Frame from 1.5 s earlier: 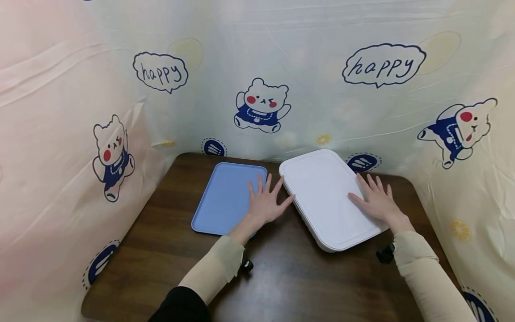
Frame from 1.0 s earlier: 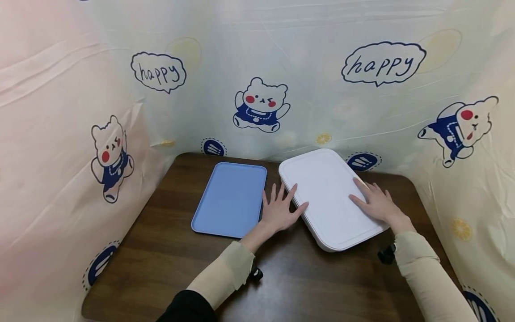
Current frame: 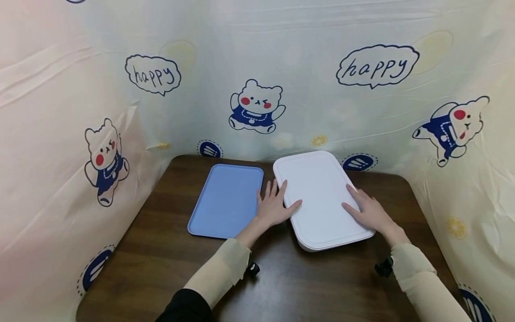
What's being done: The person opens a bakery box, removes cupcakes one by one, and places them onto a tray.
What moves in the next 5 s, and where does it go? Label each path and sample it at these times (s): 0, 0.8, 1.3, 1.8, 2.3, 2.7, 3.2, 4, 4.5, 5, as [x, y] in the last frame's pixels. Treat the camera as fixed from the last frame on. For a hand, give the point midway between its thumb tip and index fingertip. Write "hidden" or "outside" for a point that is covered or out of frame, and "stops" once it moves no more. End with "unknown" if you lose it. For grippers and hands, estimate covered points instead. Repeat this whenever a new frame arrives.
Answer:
white plastic box: [320, 207] [313, 208] [307, 207] [305, 207] stops
white box lid: [321, 198] [314, 199] [307, 199] [304, 199] [301, 200] [302, 201] [302, 201] [303, 201] [301, 193] [311, 199]
left hand: [286, 191] [282, 191] [277, 189] [274, 189] [273, 188] [271, 185] [260, 179] [260, 186] [257, 181] [265, 184]
right hand: [339, 195] [333, 199] [325, 202] [322, 203] [321, 205] [324, 203] [332, 192] [331, 196] [331, 188] [342, 189]

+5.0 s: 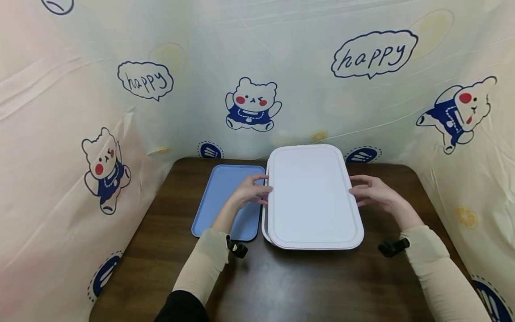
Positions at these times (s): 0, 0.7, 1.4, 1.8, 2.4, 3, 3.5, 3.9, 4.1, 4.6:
white box lid: [311, 196] [332, 201] [346, 202] [359, 203] [380, 202] [390, 211] [382, 215] [381, 217] stops
left hand: [264, 183] [282, 185] [302, 188] [315, 188] [337, 195] [347, 202] stops
right hand: [343, 185] [363, 189] [374, 189] [388, 191] [414, 193] [425, 202] [418, 204] [415, 206] [413, 207] [408, 209]

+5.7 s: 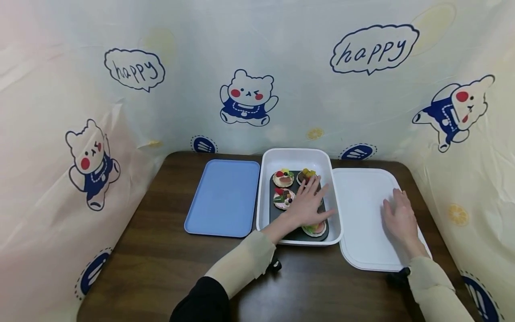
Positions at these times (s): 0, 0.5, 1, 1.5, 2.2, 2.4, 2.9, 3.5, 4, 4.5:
right hand: [385, 195] [356, 189] [332, 197] unknown

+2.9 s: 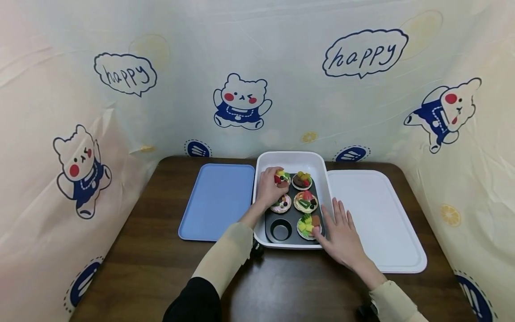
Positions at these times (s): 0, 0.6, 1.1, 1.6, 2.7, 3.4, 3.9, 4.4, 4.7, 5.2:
cream cupcake with red, yellow and green fruit: [280, 178] [279, 173] [278, 172] [279, 174] [267, 167] [251, 167] [241, 169] stops
left hand: [278, 177] [275, 171] [275, 171] [276, 172] [263, 167] [246, 166] [237, 169] stops

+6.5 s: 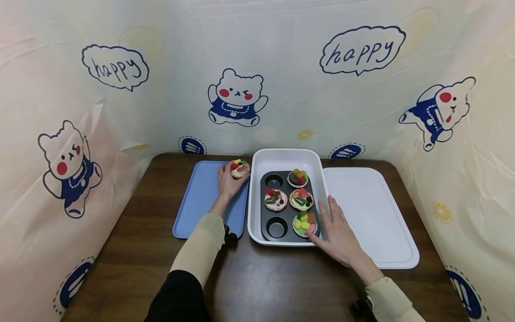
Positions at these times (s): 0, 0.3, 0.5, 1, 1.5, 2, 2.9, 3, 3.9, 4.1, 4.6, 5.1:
left hand: [233, 167] [232, 166] [233, 166] [248, 174] [261, 185] [273, 197] [274, 201] [274, 201] [271, 193] [268, 193] stops

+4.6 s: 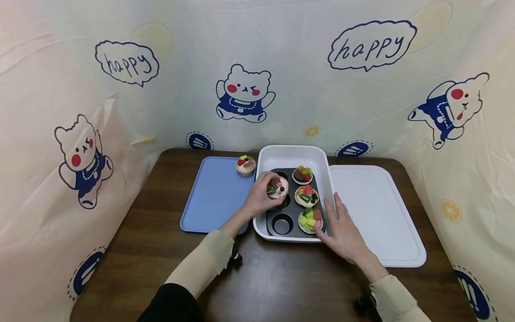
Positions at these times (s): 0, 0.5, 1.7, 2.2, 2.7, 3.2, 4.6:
pink cupcake with berries: [277, 187] [277, 187] [265, 179] [247, 172] [230, 168] [216, 165] [217, 164]
left hand: [275, 188] [274, 187] [261, 177] [242, 171] [225, 167] [211, 165] [213, 162]

